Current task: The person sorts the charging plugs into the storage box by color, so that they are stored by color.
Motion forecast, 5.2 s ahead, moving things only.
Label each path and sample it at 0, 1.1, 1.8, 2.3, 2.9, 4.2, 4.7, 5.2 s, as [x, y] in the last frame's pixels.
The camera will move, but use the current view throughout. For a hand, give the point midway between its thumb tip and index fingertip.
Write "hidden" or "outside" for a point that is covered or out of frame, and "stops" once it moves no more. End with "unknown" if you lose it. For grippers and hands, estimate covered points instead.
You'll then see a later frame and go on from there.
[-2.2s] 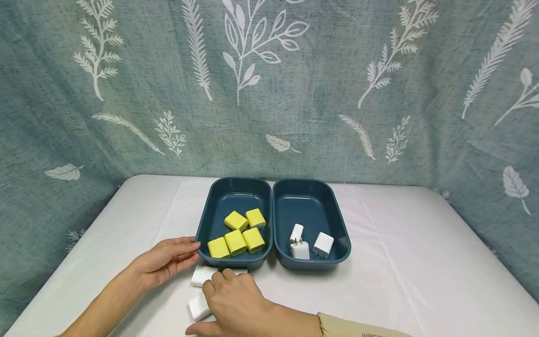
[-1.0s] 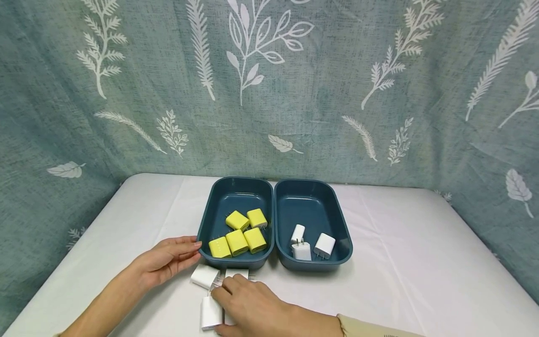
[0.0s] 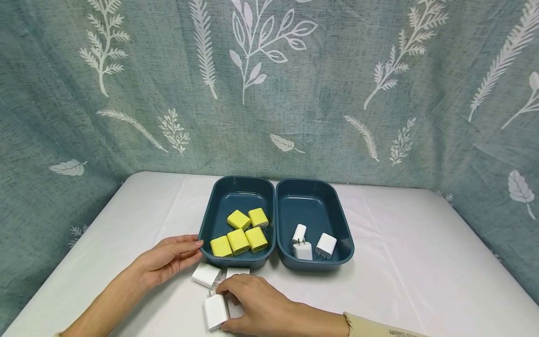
white charging plug: [216, 312] [282, 238] [324, 213] [328, 214] [313, 222] stops
right hand: [227, 305] [294, 238] [333, 213] [335, 213] [336, 213] [293, 256] [269, 280] [260, 285]

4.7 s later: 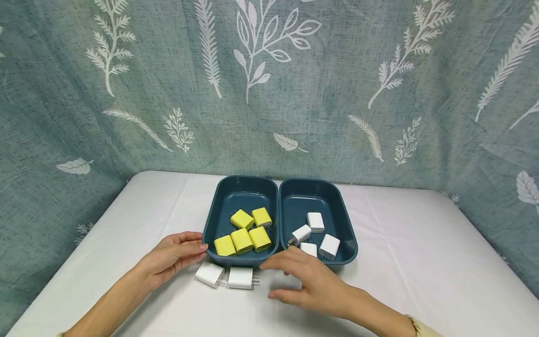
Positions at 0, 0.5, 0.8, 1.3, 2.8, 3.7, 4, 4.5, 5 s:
white charging plug: [241, 278] [241, 278] [236, 285] [236, 292] [239, 301] [273, 278] [293, 255] [324, 219] [334, 214]
right hand: [271, 278] [262, 283] [255, 299] [253, 289] [249, 295] [283, 272] [303, 252] [334, 219] [343, 211]

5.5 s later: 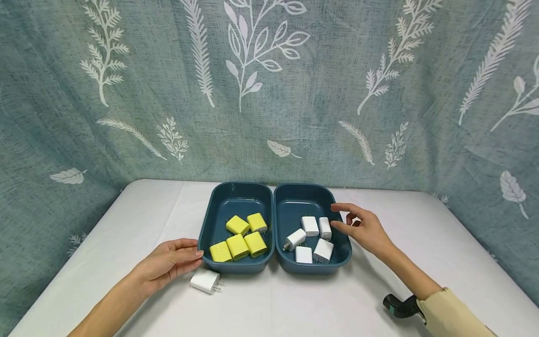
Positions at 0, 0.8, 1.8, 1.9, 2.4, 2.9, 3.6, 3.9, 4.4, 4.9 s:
white charging plug: [205, 281] [205, 281] [205, 281] [205, 281] [205, 281] [201, 285] [219, 303] [228, 312] [231, 320] [235, 317]
right hand: [335, 213] [315, 228] [277, 271] [272, 277] [243, 308] [210, 306] [221, 336] [232, 335] [236, 318] [247, 311]

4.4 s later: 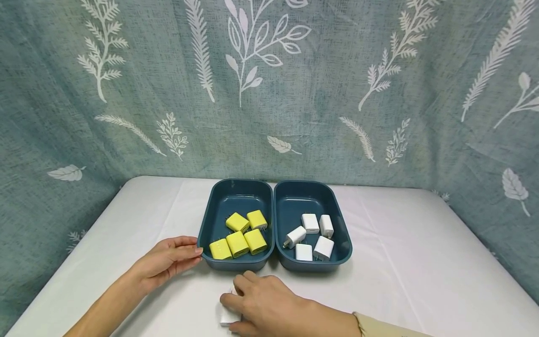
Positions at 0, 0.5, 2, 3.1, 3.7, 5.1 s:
white charging plug: [228, 312] [233, 309] [297, 235] [294, 209] [288, 226] [288, 226]
right hand: [234, 310] [245, 304] [309, 236] [304, 207] [302, 213] [303, 214]

